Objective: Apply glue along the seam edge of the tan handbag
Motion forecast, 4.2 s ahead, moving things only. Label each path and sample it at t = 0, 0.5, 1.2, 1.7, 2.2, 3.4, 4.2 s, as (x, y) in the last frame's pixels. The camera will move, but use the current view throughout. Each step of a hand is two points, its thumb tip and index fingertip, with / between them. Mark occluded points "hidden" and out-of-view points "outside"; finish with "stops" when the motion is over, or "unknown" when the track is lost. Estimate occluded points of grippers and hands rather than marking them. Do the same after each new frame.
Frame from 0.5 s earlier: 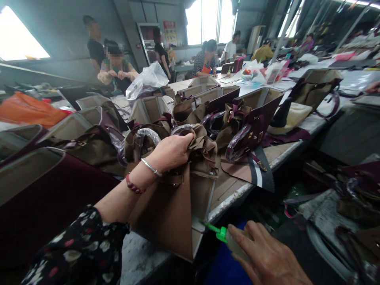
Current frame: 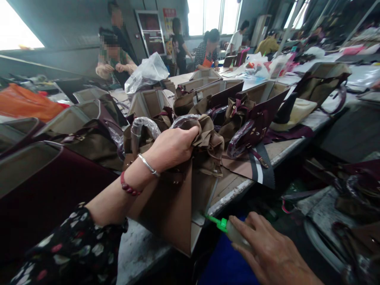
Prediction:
tan handbag: (172, 194) (182, 167) (179, 166) (184, 168) (183, 175) (175, 184) (174, 186)
glue bottle with green nozzle: (239, 236) (236, 200) (232, 193) (233, 196) (229, 209) (228, 219) (228, 212)
left hand: (188, 142)/(193, 138) (184, 136)/(189, 132) (183, 135)/(189, 133) (177, 148)/(186, 149) (172, 158)/(182, 161) (165, 167)/(173, 178) (159, 174)/(165, 187)
right hand: (246, 235)/(234, 218) (240, 203)/(234, 187) (235, 195)/(226, 183) (238, 203)/(228, 190) (234, 211)/(225, 197) (234, 220)/(222, 204) (234, 219)/(223, 203)

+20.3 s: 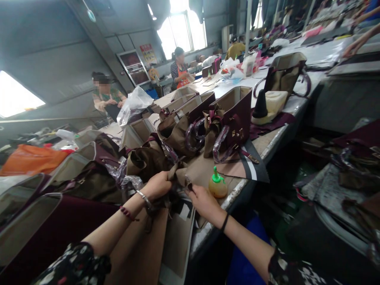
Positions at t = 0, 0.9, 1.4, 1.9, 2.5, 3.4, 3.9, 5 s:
tan handbag: (156, 236) (166, 238) (172, 239) (174, 237) (176, 232) stops
glue bottle with green nozzle: (218, 188) (219, 187) (241, 214) (250, 219) (234, 194) (234, 200) (232, 192) (230, 192)
right hand: (187, 190)/(189, 194) (215, 193)/(223, 171) (235, 221)/(231, 200) (246, 222)/(239, 204) (231, 198)/(224, 189) (231, 200)/(221, 193) (231, 194)/(221, 187) (232, 194)/(221, 187)

